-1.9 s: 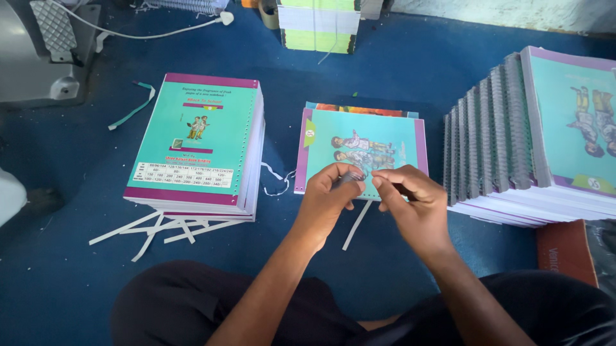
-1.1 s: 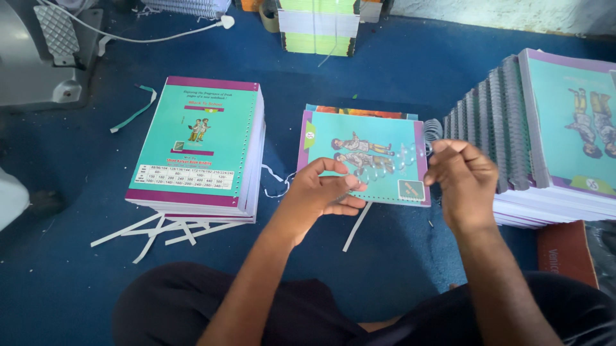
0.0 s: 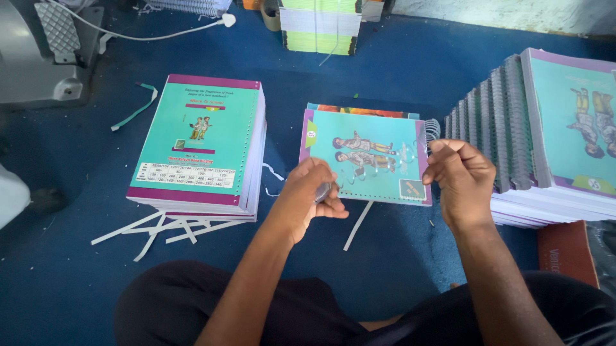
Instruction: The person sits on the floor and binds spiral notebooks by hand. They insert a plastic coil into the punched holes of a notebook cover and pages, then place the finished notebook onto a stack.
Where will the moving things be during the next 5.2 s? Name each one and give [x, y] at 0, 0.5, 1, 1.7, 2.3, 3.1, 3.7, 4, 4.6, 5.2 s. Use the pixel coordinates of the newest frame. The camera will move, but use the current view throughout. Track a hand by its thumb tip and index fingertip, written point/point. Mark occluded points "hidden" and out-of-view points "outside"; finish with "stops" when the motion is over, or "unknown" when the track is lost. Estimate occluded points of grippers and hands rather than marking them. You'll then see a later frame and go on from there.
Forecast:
clear plastic spiral coil: [381, 165] [379, 162] [349, 132] [329, 131] [351, 144] [371, 161] [366, 170] [366, 167] [387, 163] [386, 165]
left hand: [330, 171]/[336, 174] [319, 171]/[335, 175] [230, 128]/[238, 146] [128, 135]/[140, 146] [266, 144]/[273, 154] [361, 191]/[359, 187] [363, 189]/[363, 183] [365, 193]/[365, 184] [361, 186]/[360, 171] [337, 198]/[353, 190]
right hand: [441, 144]/[433, 149] [442, 142]/[436, 146] [468, 129]/[462, 131] [494, 127]/[491, 130] [438, 137]/[430, 137] [406, 155]/[402, 147] [373, 182]/[368, 173] [373, 179]/[365, 180] [425, 155]/[417, 158] [445, 145]/[437, 149]

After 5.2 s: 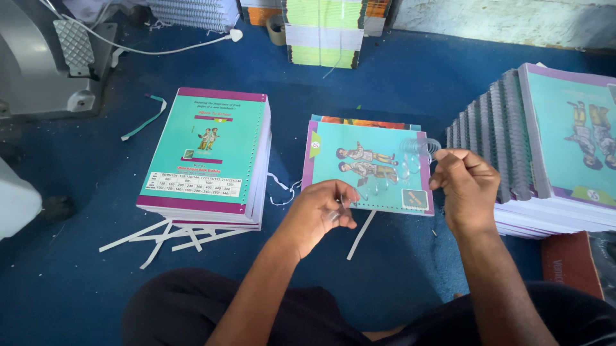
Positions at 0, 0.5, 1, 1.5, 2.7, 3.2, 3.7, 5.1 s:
clear plastic spiral coil: [387, 173] [372, 166] [336, 148] [321, 153] [377, 176] [381, 173] [368, 172] [357, 149]
left hand: [339, 206]/[355, 198] [310, 161]/[312, 178] [189, 136]/[202, 152] [125, 157]/[140, 167] [353, 188]/[355, 192] [360, 198]/[363, 196] [369, 196]/[352, 182] [244, 145]/[253, 151]
right hand: [445, 154]/[437, 158] [427, 158]/[421, 162] [464, 147]/[455, 151] [472, 146]/[472, 151] [414, 161]/[408, 162] [373, 192]/[369, 185] [379, 186]/[377, 187] [438, 156]/[429, 159]

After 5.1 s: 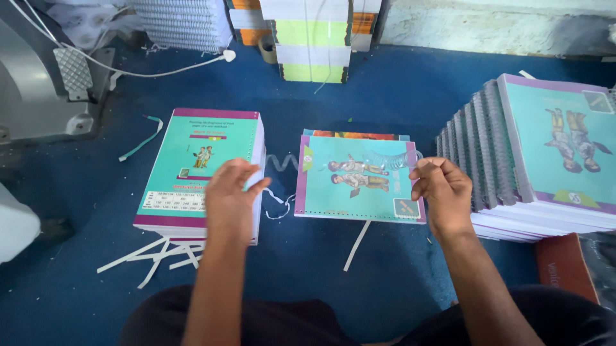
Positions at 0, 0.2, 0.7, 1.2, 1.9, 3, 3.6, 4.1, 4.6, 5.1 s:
clear plastic spiral coil: [346, 161] [328, 160] [306, 165] [302, 169] [361, 180] [348, 197] [348, 197] [326, 214] [311, 220] [316, 226]
left hand: [238, 162]/[246, 168] [181, 163]/[190, 168] [119, 184]/[128, 183] [97, 192]/[104, 188] [323, 194]/[327, 195] [331, 220]/[332, 202] [328, 228]/[331, 192] [336, 223]/[336, 207] [304, 229]/[305, 208] [317, 240]/[324, 213]
right hand: [426, 165]/[418, 168] [436, 162]/[426, 162] [455, 154]/[445, 157] [457, 156]/[451, 159] [387, 179]/[383, 183] [370, 190]/[361, 204] [348, 206]/[347, 208] [329, 230]/[324, 220] [326, 229]/[323, 232] [335, 229]/[332, 230]

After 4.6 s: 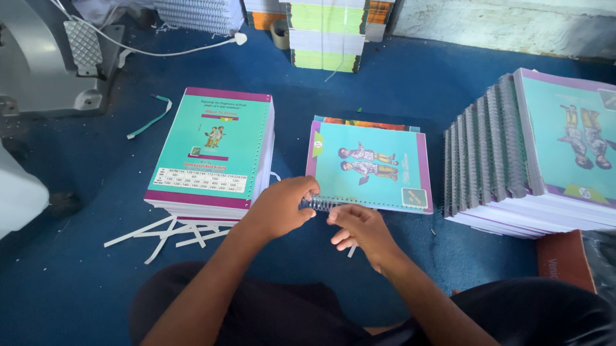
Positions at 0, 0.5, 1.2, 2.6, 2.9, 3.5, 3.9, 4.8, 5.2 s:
clear plastic spiral coil: [320, 205] [325, 211] [340, 211] [270, 246] [270, 246] [275, 237] stops
left hand: [313, 213]/[314, 193] [325, 225]/[334, 198] [338, 217]/[344, 205] [301, 198]/[296, 199] [300, 199]/[296, 203] [304, 193]/[304, 209] [306, 193]/[307, 206] stops
right hand: [334, 215]/[330, 218] [343, 216]/[339, 216] [353, 211]/[353, 217] [305, 209]/[301, 206] [305, 208]/[301, 207] [306, 208]/[302, 208] [308, 202]/[302, 209] stops

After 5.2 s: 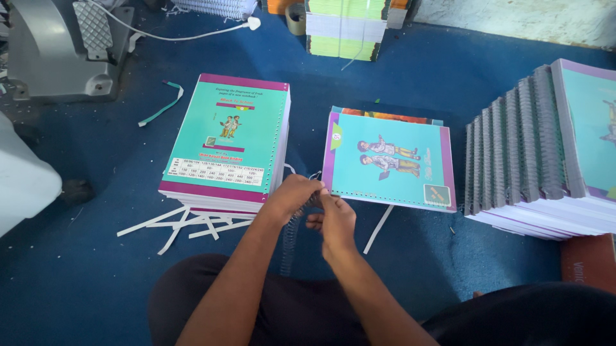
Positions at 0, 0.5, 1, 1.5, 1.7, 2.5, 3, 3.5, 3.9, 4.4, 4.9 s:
clear plastic spiral coil: [293, 226] [299, 224] [298, 220] [294, 220] [290, 220] [314, 197] [317, 196] [305, 206] [304, 208] [309, 203] [315, 199]
left hand: [319, 182]/[322, 195] [319, 180]/[321, 194] [319, 179]/[322, 194] [319, 202]/[317, 185] [313, 192]/[310, 183] [317, 188]/[310, 182] [319, 189]/[322, 188] [317, 181]/[318, 192] [319, 181]/[318, 189] [320, 182]/[321, 181] [315, 191]/[313, 183]
right hand: [325, 191]/[316, 199] [327, 186]/[318, 194] [327, 186]/[317, 194] [325, 187]/[321, 199] [326, 197]/[320, 198] [319, 199]/[319, 199] [324, 203]/[322, 201] [348, 193]/[333, 197] [334, 197]/[329, 200] [330, 197]/[324, 202] [329, 195]/[320, 201]

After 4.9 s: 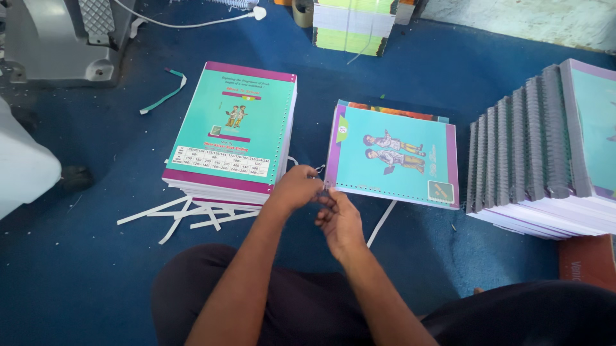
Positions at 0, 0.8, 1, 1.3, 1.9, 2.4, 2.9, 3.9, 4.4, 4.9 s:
clear plastic spiral coil: [320, 193] [295, 211] [295, 211] [294, 212] [319, 190] [297, 213] [295, 213] [300, 208] [308, 201] [310, 203]
left hand: [320, 185]/[317, 177] [324, 181]/[325, 178] [327, 189]/[325, 175] [329, 189]/[325, 172] [323, 174]/[315, 177] [325, 189]/[323, 175] [331, 183]/[331, 183] [331, 185]/[325, 169] [330, 171]/[329, 180] [332, 172]/[331, 183]

